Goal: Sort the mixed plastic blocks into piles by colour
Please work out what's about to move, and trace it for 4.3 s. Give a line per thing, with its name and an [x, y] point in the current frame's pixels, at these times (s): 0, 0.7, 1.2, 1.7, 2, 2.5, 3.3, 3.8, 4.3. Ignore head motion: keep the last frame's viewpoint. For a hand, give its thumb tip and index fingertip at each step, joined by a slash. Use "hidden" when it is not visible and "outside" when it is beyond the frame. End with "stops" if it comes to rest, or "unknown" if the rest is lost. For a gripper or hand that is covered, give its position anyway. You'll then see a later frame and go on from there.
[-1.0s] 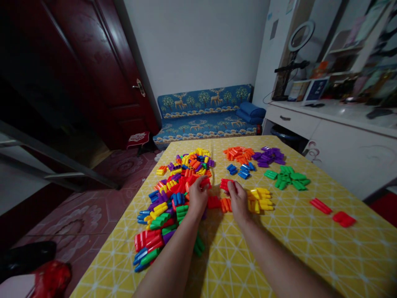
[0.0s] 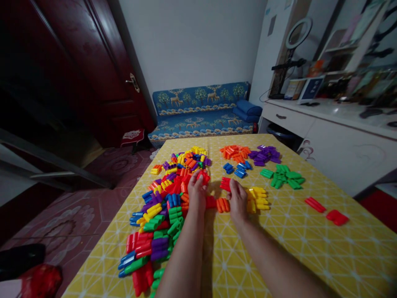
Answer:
red plastic block: [226, 184] [224, 181] [224, 181] [304, 195] [309, 203] stops
red plastic block: [203, 177] [206, 180] [209, 185] [210, 185] [211, 185] [209, 185] [208, 185] [207, 184] [229, 191]
orange plastic block: [223, 205] [223, 205] [223, 205] [223, 205] [223, 205] [222, 205] [237, 167] hidden hidden
left hand: [203, 175]/[200, 170] [209, 178]/[205, 171] [209, 178]/[210, 177] [209, 177]/[209, 176] [210, 177]/[210, 177] [208, 178]/[209, 177] [208, 178]/[209, 177] [204, 179]/[208, 176] [216, 184]/[218, 179]
right hand: [233, 180]/[227, 184] [229, 182]/[232, 175] [227, 184]/[229, 176] [310, 189]/[306, 186] [300, 194]/[297, 191] [221, 211]/[215, 198] [232, 164]/[237, 164] [217, 167]/[216, 161] [232, 191]/[226, 186]

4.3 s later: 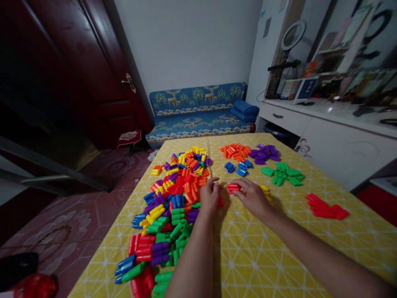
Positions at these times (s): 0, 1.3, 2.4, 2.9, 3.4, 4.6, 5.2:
red plastic block: [233, 189] [305, 205] hidden hidden hidden hidden hidden
red plastic block: [220, 201] [238, 194] [305, 201] hidden hidden hidden hidden
orange plastic block: hidden hidden hidden hidden hidden [218, 196] [233, 191]
orange plastic block: hidden hidden hidden hidden hidden [210, 190] [222, 186]
left hand: [218, 183]/[220, 178] [216, 179]/[222, 180] [211, 183]/[213, 176] [209, 187]/[207, 180] [210, 185]/[208, 178] [191, 175]/[206, 176] [199, 176]/[207, 173]
right hand: [235, 190]/[229, 185] [243, 189]/[240, 186] [243, 199]/[244, 185] [228, 200]/[225, 190] [224, 199]/[220, 192] [221, 200]/[219, 189] [231, 193]/[231, 187]

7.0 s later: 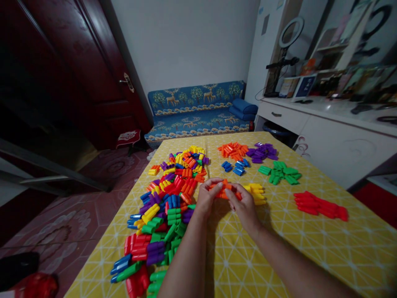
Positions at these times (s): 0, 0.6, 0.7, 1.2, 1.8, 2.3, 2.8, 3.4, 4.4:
orange plastic block: hidden [242, 193] [238, 193] [229, 206] [229, 206] [229, 206] [229, 206] [229, 206] [227, 200]
orange plastic block: [228, 188] [234, 184] [232, 185] [220, 181] [233, 148] [233, 149] hidden hidden hidden
orange plastic block: [222, 191] [225, 185] [225, 185] [226, 185] [226, 185] [223, 181] [215, 161] [208, 139] [208, 139]
orange plastic block: [214, 188] [208, 181] [209, 180] [205, 180] [207, 178] [209, 178] [209, 178] [218, 180] hidden
left hand: [223, 183]/[222, 181] [202, 175]/[206, 174] [203, 175]/[207, 172] [204, 176]/[202, 173] [208, 176]/[205, 172] [211, 177]/[206, 171] [211, 178]/[206, 172] [216, 179]/[211, 174] [213, 179]/[211, 176]

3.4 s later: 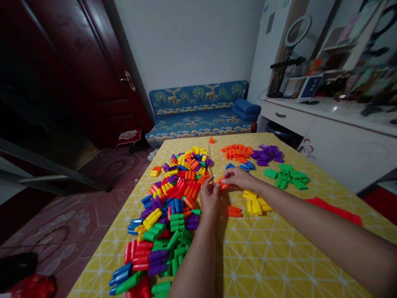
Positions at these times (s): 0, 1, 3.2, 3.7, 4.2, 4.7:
orange plastic block: [212, 140] [212, 140] [212, 137] [217, 147] [239, 136] [238, 144]
left hand: [221, 183]/[215, 177] [218, 183]/[215, 179] [217, 144]/[215, 142] [217, 148]/[218, 148] [217, 147]/[223, 142] unknown
right hand: [222, 181]/[225, 180] [231, 209]/[230, 204] [225, 201]/[229, 181] [224, 142]/[220, 145] [236, 140]/[237, 138] [227, 175]/[224, 169]

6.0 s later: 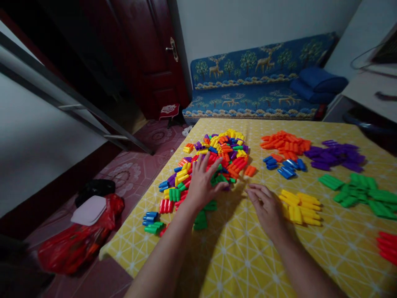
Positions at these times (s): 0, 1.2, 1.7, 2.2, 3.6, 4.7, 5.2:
heap of mixed plastic blocks: [197, 174] [207, 166] stops
yellow plastic block: hidden hidden [233, 184] [234, 184] [320, 197] stops
green plastic block: hidden hidden hidden hidden hidden [237, 191] [282, 188]
left hand: [221, 183]/[218, 162] [243, 180]/[246, 169] [257, 192]/[256, 180] unknown
right hand: [250, 193]/[245, 193] [256, 192]/[249, 189] [271, 192]/[268, 183] [233, 187]/[230, 177] [264, 193]/[259, 189] [246, 194]/[245, 185] [288, 189]/[290, 187]

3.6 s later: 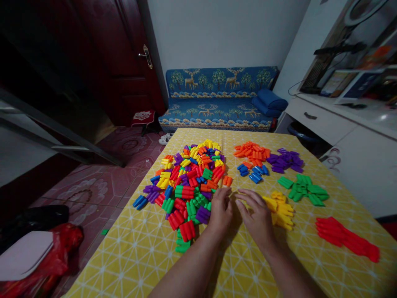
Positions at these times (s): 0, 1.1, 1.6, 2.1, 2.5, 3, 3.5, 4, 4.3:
green plastic block: hidden [219, 202] [254, 194] [279, 193] [304, 191] stops
joined green and red blocks: [184, 192] [184, 192] [184, 192] [189, 196] [190, 197] [221, 205] [208, 202] hidden hidden
green plastic block: hidden hidden [218, 202] [218, 202] [218, 202] [218, 202] [218, 202] [212, 192] [213, 192]
left hand: [230, 199]/[233, 191] [211, 197]/[218, 195] [211, 193]/[213, 192] [189, 194]/[189, 184] [182, 201]/[186, 189] [217, 212]/[217, 199] [192, 185]/[192, 173] [207, 201]/[216, 192] [207, 195]/[213, 189]
right hand: [240, 200]/[236, 197] [226, 203]/[224, 194] [258, 194]/[260, 191] unknown

